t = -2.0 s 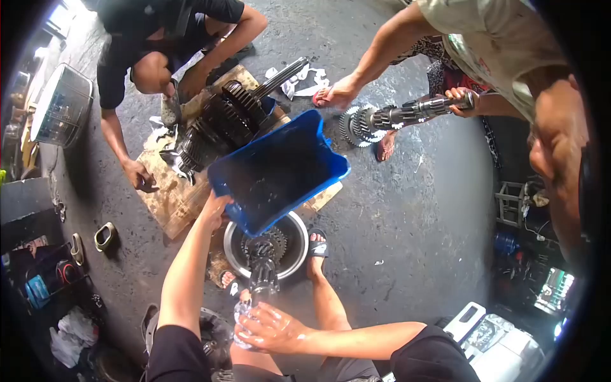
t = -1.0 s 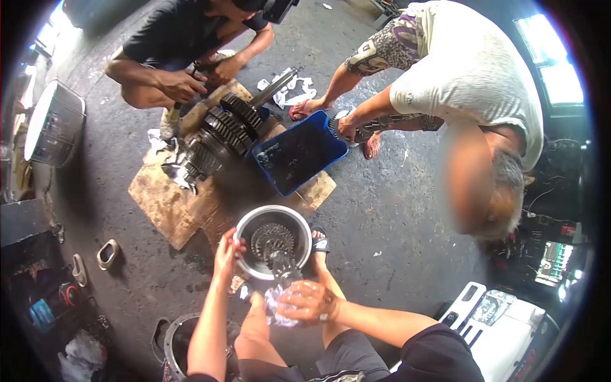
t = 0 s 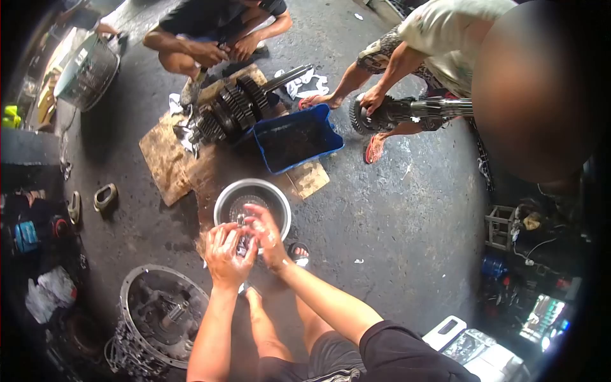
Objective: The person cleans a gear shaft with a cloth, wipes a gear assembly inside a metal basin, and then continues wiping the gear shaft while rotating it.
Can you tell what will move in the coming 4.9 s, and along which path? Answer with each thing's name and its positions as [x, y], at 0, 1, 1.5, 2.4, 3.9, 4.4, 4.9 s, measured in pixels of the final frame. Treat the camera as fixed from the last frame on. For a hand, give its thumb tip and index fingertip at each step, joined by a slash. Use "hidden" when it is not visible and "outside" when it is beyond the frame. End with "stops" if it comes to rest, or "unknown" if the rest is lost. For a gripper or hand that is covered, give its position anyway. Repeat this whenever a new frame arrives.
splined steel gear shaft: [245, 229] [228, 229] [226, 229] [236, 226] [235, 231] [236, 229] [230, 232]
white cloth rag: [243, 244] [249, 245] [233, 246] [253, 244] [236, 255] [236, 254] hidden
left hand: [248, 241]/[242, 233] [250, 239]/[245, 236] [254, 238]/[248, 235] [256, 240]/[252, 234] [238, 250]/[235, 239] [239, 249]/[238, 239] [243, 253]/[239, 241]
right hand: [254, 225]/[248, 207] [309, 280]/[309, 273] [311, 282]/[311, 277] [298, 264]/[297, 259] [235, 238]/[224, 236] [236, 238]/[224, 239] [233, 253]/[222, 238]

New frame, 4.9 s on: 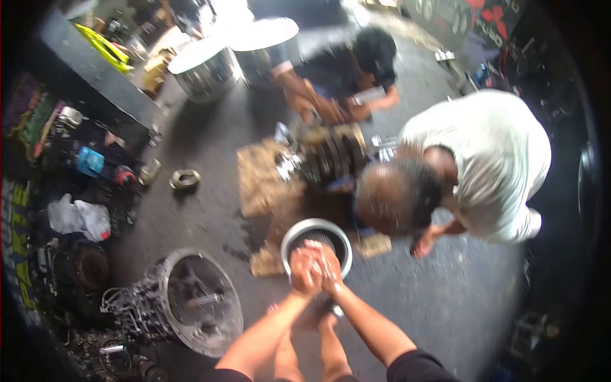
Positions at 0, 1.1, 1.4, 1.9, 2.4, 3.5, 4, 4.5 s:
splined steel gear shaft: [315, 246] [309, 269] [298, 261] [302, 257] [313, 263] [326, 270] [309, 278] [314, 275]
white cloth rag: hidden [318, 278] [306, 264] [296, 275] [295, 274] [323, 254] [313, 257] [313, 258]
left hand: [319, 264]/[318, 256] [324, 289]/[323, 260] [311, 264]/[311, 253] [280, 267]/[288, 264] [276, 269]/[283, 264] [318, 247]/[325, 238] [313, 258]/[307, 244] [308, 256]/[310, 247]
right hand: [309, 263]/[306, 248] [327, 264]/[319, 253] [319, 254]/[315, 245] [316, 263]/[316, 258] [338, 265]/[336, 262] [335, 239]/[336, 241] [303, 247]/[304, 248] [298, 246]/[303, 243]

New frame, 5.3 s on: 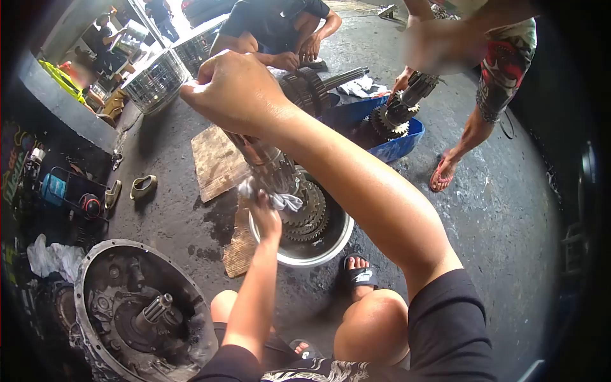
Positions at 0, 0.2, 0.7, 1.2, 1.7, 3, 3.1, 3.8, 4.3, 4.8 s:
splined steel gear shaft: [279, 177] [265, 162] [258, 173] [258, 169] [262, 165] [241, 176] [240, 176] [245, 176] [257, 160] [261, 163]
white cloth rag: [271, 196] [281, 208] [220, 150] [202, 86] [243, 72] [312, 169] [308, 166] [304, 169] [300, 171] [294, 161]
left hand: [263, 190]/[259, 182] [290, 210]/[269, 204] [190, 151]/[202, 136] [182, 75]/[204, 59] [269, 140]/[256, 109] [227, 64]/[253, 94] [221, 60]/[250, 86] [216, 69]/[233, 82] [208, 61]/[230, 71] [208, 62]/[232, 71]
right hand: [187, 92]/[206, 91] [190, 89]/[212, 89] [195, 88]/[212, 96] [184, 72]/[201, 54] [267, 34]/[256, 36] [287, 158]/[282, 149] [286, 154]/[279, 154] [279, 149]/[264, 153] [296, 185]/[293, 165] [286, 154]/[275, 148]

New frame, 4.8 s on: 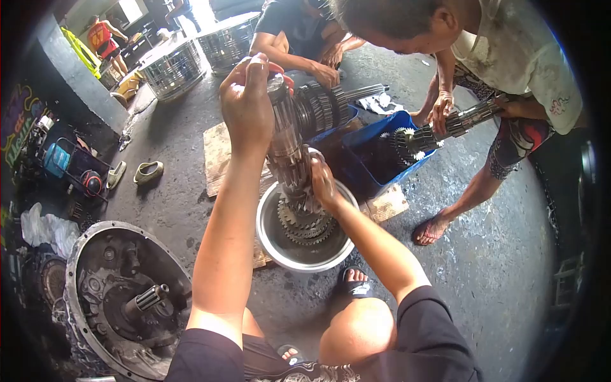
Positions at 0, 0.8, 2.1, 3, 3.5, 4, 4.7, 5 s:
splined steel gear shaft: [294, 164] [295, 165] [296, 194] [307, 171] [312, 174] [311, 170] [307, 170] [317, 176]
white cloth rag: [314, 167] [312, 159] [330, 176] [312, 178] [313, 187] [309, 192] [308, 178] [326, 189]
left hand: [258, 55]/[277, 68] [260, 59]/[282, 73] [279, 62]/[288, 71] [253, 63]/[271, 75] [247, 66]/[269, 79] [255, 68]/[278, 76] stops
right hand: [308, 159]/[296, 152] [309, 170]/[317, 150] [317, 175]/[323, 168] [312, 181]/[315, 163] [309, 189]/[315, 174] [304, 194]/[313, 177] [300, 184]/[312, 164] [320, 181]/[322, 170]

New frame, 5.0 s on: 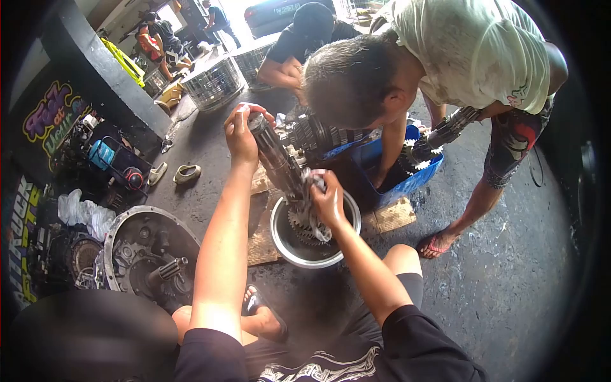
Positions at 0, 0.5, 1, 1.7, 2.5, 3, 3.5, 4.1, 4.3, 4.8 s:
splined steel gear shaft: [289, 177] [291, 181] [285, 184] [280, 182] [274, 190] [272, 183] [271, 191] [266, 176] stops
white cloth rag: [314, 191] [305, 170] [308, 166] [301, 170] [310, 164] [300, 147] [294, 157] [287, 170] [288, 167] [279, 169]
right hand: [309, 184]/[311, 176] [300, 168]/[300, 157] [301, 161]/[295, 157] [307, 160]/[307, 154] [305, 166]/[303, 161] [296, 149]/[295, 136] [281, 123]/[270, 125] [273, 195]/[291, 167] [294, 147]/[291, 132] [260, 195]/[282, 161]

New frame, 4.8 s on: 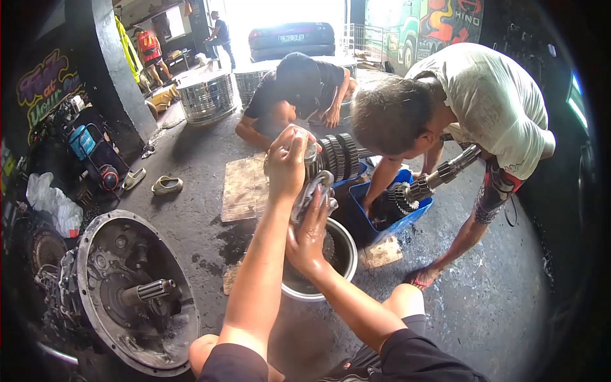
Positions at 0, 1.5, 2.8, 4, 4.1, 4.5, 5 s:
splined steel gear shaft: [305, 205] [311, 204] [314, 200] [323, 189] [329, 188] [324, 183] [331, 188]
white cloth rag: [313, 196] [321, 159] [323, 198] [323, 182] [322, 184] [324, 188] [322, 191]
left hand: [302, 132]/[312, 141] [306, 126]/[317, 135] [300, 137]/[316, 123] [296, 126]/[310, 132] [309, 129]/[315, 133] [308, 124]/[316, 128] [315, 125]/[315, 130]
right hand: [285, 220]/[320, 188] [311, 176]/[331, 150] [326, 182]/[321, 174] [321, 183]/[324, 172] [321, 184]/[322, 174] [300, 201]/[331, 175] [305, 210]/[313, 175]

